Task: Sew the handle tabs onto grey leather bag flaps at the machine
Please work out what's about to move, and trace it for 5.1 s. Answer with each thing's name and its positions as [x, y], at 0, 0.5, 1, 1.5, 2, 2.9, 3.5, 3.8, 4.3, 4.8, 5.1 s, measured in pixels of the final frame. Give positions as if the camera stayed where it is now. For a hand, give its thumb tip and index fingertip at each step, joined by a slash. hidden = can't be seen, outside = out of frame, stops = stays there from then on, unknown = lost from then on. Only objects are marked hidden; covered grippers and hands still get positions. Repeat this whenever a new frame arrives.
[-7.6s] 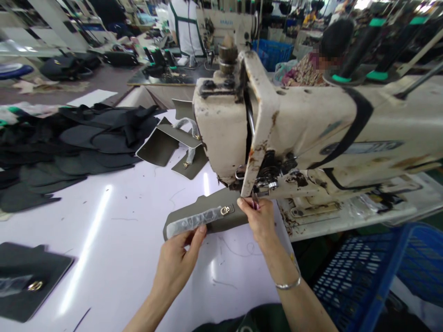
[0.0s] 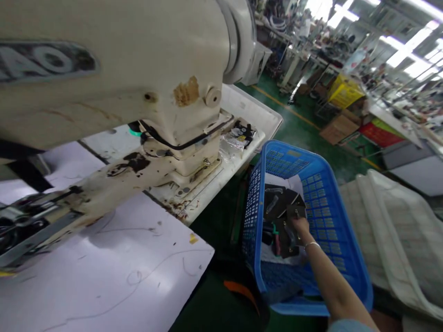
grey leather bag flap with wrapped handle: [296, 218] [289, 222] [275, 200] outside outside outside outside outside outside outside hidden
pink thread snips: hidden hidden hidden outside outside [16, 268] [26, 266] [18, 271] [7, 279] outside [0, 281]
right hand: [292, 215]/[295, 218] [282, 227]/[284, 230] [285, 214]/[285, 205] outside outside outside outside unknown

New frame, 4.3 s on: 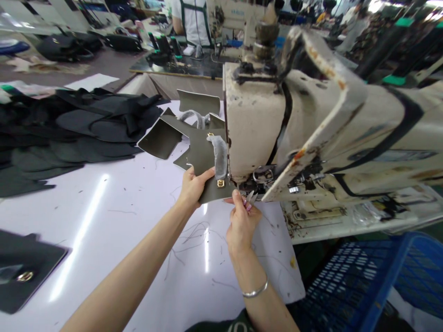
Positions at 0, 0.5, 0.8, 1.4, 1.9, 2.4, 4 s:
grey leather bag flap with wrapped handle: [219, 187] [219, 187] [219, 187] [219, 187] [219, 187] [219, 187] [197, 153]
grey leather bag flap with wrapped handle: [209, 164] [202, 166] [193, 173] [185, 211] [196, 215] [216, 206] [192, 214]
pink thread snips: [248, 203] [247, 203] [249, 203] [251, 213] [261, 207] [262, 202] [212, 203]
left hand: [217, 168]/[213, 166] [213, 171]/[207, 170] [210, 181]/[202, 177] [213, 210]/[203, 206] [218, 212]/[209, 207] [242, 233]/[240, 246] [181, 142]/[184, 145]
right hand: [236, 191]/[230, 203] [237, 190]/[231, 203] [238, 192]/[236, 208] [241, 205]/[247, 225] [244, 198]/[246, 213] [248, 197]/[246, 207] [213, 186]/[199, 196]

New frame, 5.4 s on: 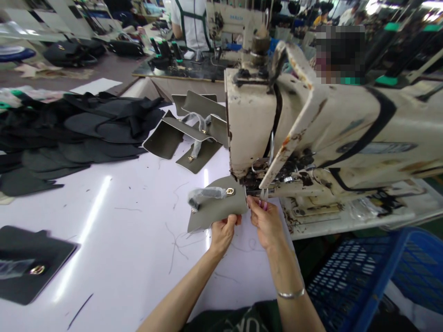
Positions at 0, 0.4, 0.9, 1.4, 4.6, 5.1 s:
grey leather bag flap with wrapped handle: [217, 203] [218, 203] [217, 203] [218, 202] [199, 192] [199, 213]
pink thread snips: [264, 201] [264, 202] [266, 204] [268, 209] [247, 200] [248, 198]
right hand: [248, 197]/[248, 207] [247, 199]/[245, 207] [249, 203]/[250, 213] [252, 206]/[248, 215] [238, 187]/[233, 206] [238, 188]/[234, 203]

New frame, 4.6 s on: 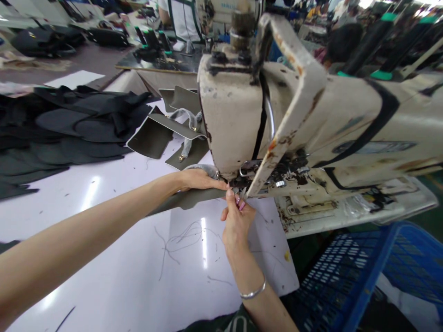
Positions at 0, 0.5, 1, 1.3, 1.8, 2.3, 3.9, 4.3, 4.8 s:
grey leather bag flap with wrapped handle: [188, 196] [188, 218] [221, 243] [237, 238] [240, 233] [234, 235] [237, 234] [234, 228] [233, 218]
pink thread snips: [240, 202] [241, 200] [250, 202] [255, 202] [256, 200] [256, 202] [262, 213] [265, 214] [263, 206]
right hand: [230, 189]/[225, 208] [230, 189]/[226, 206] [234, 195]/[238, 215] [235, 200]/[235, 208] [235, 200]/[233, 205] [235, 201]/[232, 206] [246, 211]/[243, 215] [245, 211]/[243, 218] [244, 203]/[242, 207]

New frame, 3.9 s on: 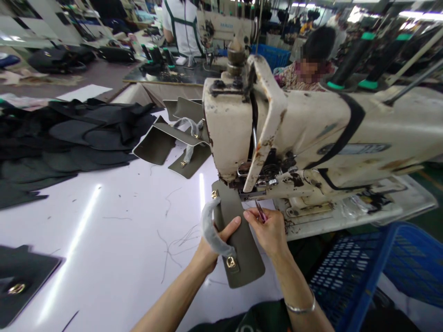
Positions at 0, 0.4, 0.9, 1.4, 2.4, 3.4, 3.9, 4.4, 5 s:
grey leather bag flap with wrapped handle: [237, 234] [234, 228] [233, 218] [232, 208] [230, 205] [214, 206] [209, 201] [210, 201] [223, 206]
pink thread snips: [261, 213] [263, 214] [262, 207] [261, 204] [260, 200] [250, 198] [251, 199] [252, 199] [250, 203]
right hand: [246, 212]/[243, 216] [244, 212]/[243, 218] [243, 204]/[241, 208] [242, 194]/[241, 200] [241, 191]/[241, 201] [237, 191]/[233, 205] [235, 191]/[232, 202] [235, 191]/[232, 203] [230, 198]/[229, 203]

